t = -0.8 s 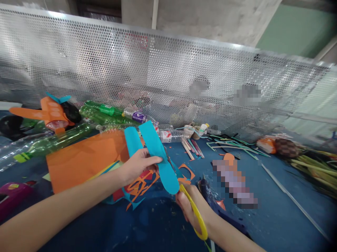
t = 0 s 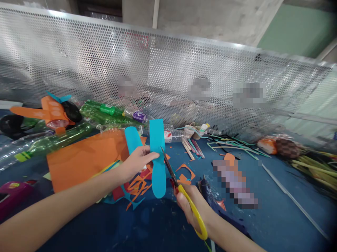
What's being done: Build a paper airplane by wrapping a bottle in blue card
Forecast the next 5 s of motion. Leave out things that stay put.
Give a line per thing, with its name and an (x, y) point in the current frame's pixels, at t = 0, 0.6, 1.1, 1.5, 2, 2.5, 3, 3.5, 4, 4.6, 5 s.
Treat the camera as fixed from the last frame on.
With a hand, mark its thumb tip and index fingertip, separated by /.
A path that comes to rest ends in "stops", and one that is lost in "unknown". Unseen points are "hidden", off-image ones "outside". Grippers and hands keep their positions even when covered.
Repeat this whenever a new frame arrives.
blue card strip with rounded end: (158, 158) (157, 156) (158, 154) (158, 153) (159, 155) (165, 165) (165, 167) (164, 168) (164, 169) (164, 168) (165, 166)
left hand: (162, 153)/(161, 158) (161, 152)/(161, 158) (161, 151)/(161, 156) (161, 151)/(159, 157) (162, 153)/(163, 158) (169, 162)/(167, 170) (168, 161)/(167, 170) (165, 164)/(156, 172) (165, 165)/(159, 173) (165, 165)/(159, 172) (166, 160)/(161, 166)
right hand: (177, 191)/(179, 202) (178, 192)/(179, 201) (177, 193)/(180, 202) (175, 195)/(181, 202) (176, 197)/(176, 206) (183, 194)/(172, 200) (182, 196)/(168, 196) (182, 200)/(177, 205) (182, 202)/(177, 205) (184, 201)/(179, 205) (182, 197)/(178, 203)

